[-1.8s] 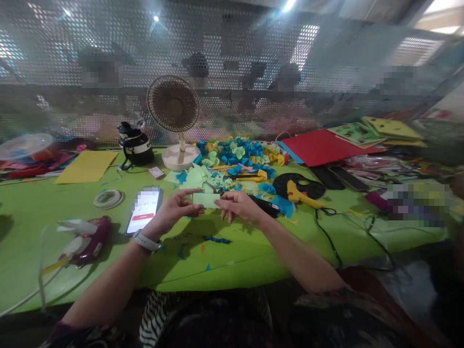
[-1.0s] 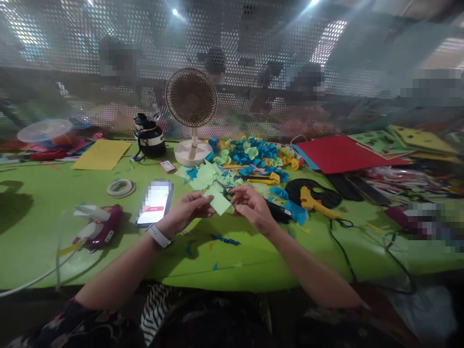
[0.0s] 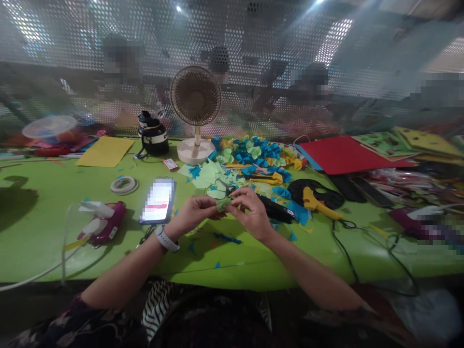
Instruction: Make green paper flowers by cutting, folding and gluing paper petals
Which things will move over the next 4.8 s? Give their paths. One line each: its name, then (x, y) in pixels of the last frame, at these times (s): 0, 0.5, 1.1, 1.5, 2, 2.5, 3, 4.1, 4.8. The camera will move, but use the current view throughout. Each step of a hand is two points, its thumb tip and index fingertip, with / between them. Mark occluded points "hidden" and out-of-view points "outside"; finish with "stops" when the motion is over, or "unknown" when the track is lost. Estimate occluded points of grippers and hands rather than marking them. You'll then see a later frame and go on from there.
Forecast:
light green paper piece: (223, 204) (224, 205) (224, 206) (225, 208) (223, 207) (221, 202) (199, 183) (197, 176) (207, 186)
black-handled scissors: (230, 190) (230, 190) (230, 190) (230, 190) (230, 190) (230, 190) (230, 191) (235, 175) (228, 196)
left hand: (224, 209)/(223, 211) (225, 207)/(227, 209) (224, 206)/(226, 208) (226, 208)/(223, 214) (227, 212)/(224, 220) (222, 207)/(218, 213) (202, 179)/(201, 185) (200, 178)/(197, 180) (205, 184)/(200, 187)
right hand: (226, 207)/(228, 209) (227, 204)/(231, 207) (226, 204)/(231, 205) (227, 203)/(237, 215) (224, 205)/(235, 215) (224, 206)/(230, 216) (234, 189)/(234, 192) (240, 186)/(243, 184) (224, 207)/(231, 204)

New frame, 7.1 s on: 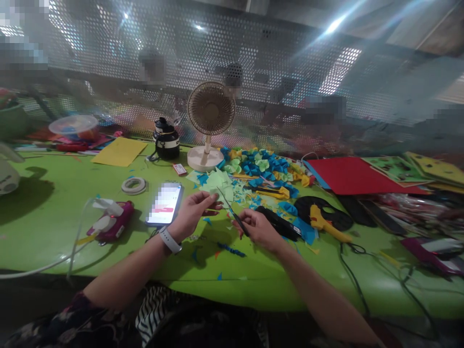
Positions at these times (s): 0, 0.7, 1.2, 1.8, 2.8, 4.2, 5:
light green paper piece: (218, 196) (218, 197) (219, 199) (220, 202) (215, 201) (226, 209) (221, 233)
black-handled scissors: (233, 213) (233, 213) (233, 214) (234, 214) (237, 208) (222, 222) (222, 222)
left hand: (218, 196)/(214, 200) (219, 195)/(216, 199) (219, 195)/(217, 199) (221, 197)/(218, 201) (214, 190)/(216, 195) (214, 199)/(203, 177) (203, 190)/(197, 175)
right hand: (228, 224)/(239, 224) (228, 222)/(238, 225) (228, 222)/(238, 226) (228, 222)/(238, 225) (233, 215)/(241, 220) (228, 216)/(237, 223) (217, 186)/(214, 184)

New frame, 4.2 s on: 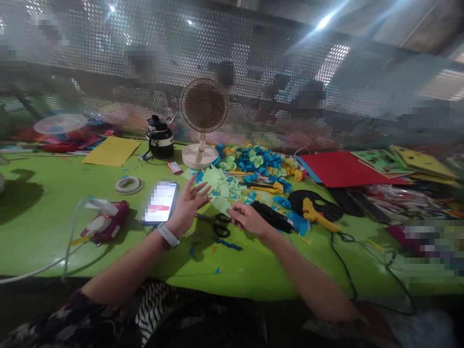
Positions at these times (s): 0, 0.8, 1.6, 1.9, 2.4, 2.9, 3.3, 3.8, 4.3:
light green paper piece: (222, 205) (218, 228) stops
light green paper piece: hidden hidden (210, 179) (211, 191) (218, 196) (223, 200) stops
left hand: (210, 196)/(198, 174) (199, 187)/(192, 172) (208, 192)/(205, 182) (214, 201)/(215, 187) (220, 202)/(222, 194) (221, 202)/(222, 193) (221, 203)/(223, 194) (222, 203)/(223, 195) (222, 202)/(219, 187)
right hand: (224, 212)/(233, 218) (212, 183)/(210, 181) (213, 175)/(213, 178) (214, 197)/(212, 197) (223, 202)/(220, 201) (228, 201)/(230, 204) (228, 202)/(230, 204) (228, 203)/(230, 204) (229, 200)/(231, 208)

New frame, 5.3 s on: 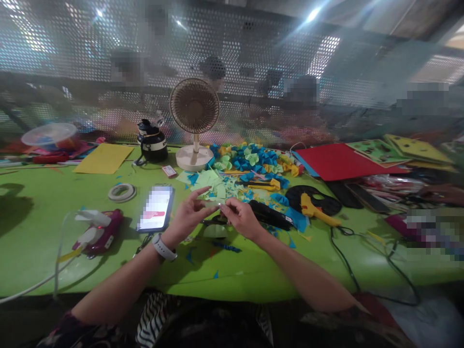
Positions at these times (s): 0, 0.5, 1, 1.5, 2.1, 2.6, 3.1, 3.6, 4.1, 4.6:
left hand: (217, 207)/(211, 188) (215, 207)/(211, 188) (216, 214)/(216, 195) (214, 212)/(213, 194) (210, 199)/(211, 192) (215, 205)/(211, 211) (215, 209)/(211, 212) (215, 209)/(217, 203) (220, 211)/(219, 196) (220, 214)/(220, 195)
right hand: (217, 207)/(225, 214) (222, 203)/(227, 211) (221, 215)/(224, 220) (233, 210)/(231, 216) (225, 201)/(228, 209) (227, 214)/(224, 203) (223, 219)/(216, 218) (223, 219)/(215, 219) (220, 209)/(222, 212) (221, 209)/(225, 213)

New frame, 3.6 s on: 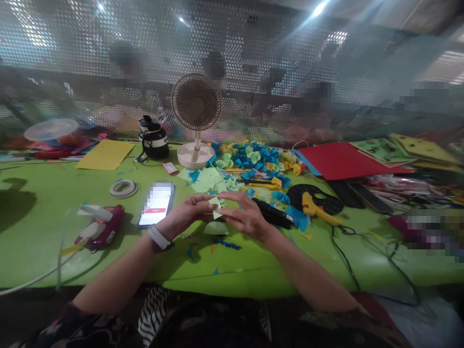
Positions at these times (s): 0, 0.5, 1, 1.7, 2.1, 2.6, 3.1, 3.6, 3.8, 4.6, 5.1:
black-handled scissors: (219, 218) (219, 218) (219, 218) (219, 218) (219, 218) (219, 218) hidden hidden hidden (219, 205) (219, 187)
light green paper piece: (216, 207) (216, 201) (218, 202) (218, 203) (219, 203) (218, 204) (220, 210) (219, 207) (219, 204) (205, 193) (207, 192)
left hand: (216, 207)/(218, 201) (221, 209)/(220, 194) (221, 211)/(221, 193) (221, 211)/(221, 193) (219, 211)/(222, 193) (222, 214)/(223, 197) (226, 217)/(222, 227) (222, 212)/(219, 222) (219, 204)/(214, 209) (207, 189)/(205, 193) (207, 192)/(205, 194)
right hand: (224, 216)/(216, 216) (221, 206)/(223, 209) (222, 206)/(226, 210) (222, 207)/(226, 211) (225, 202)/(228, 206) (223, 205)/(229, 213) (223, 206)/(228, 213) (219, 206)/(225, 219) (223, 204)/(227, 214) (235, 207)/(231, 206) (238, 193)/(234, 195)

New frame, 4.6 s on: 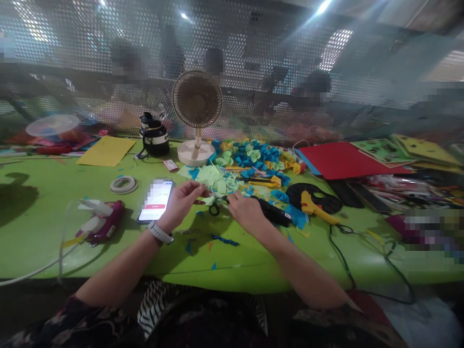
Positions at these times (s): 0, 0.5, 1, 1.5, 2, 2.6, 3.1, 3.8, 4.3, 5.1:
black-handled scissors: (218, 202) (218, 184) (215, 195) (222, 191) (223, 188) (222, 195) (220, 201) stops
light green paper piece: (204, 189) (206, 189) (214, 199) (209, 191) (206, 187) stops
left hand: (206, 186)/(204, 190) (206, 188)/(204, 190) (216, 200)/(215, 201) (209, 190)/(206, 193) (207, 187)/(203, 190) (204, 185)/(202, 187) (204, 185)/(202, 189) stops
right hand: (234, 205)/(230, 203) (237, 190)/(233, 192) (221, 208)/(223, 191) (222, 204)/(226, 193) (224, 203)/(221, 194) (221, 206)/(220, 201) (212, 214)/(220, 207) stops

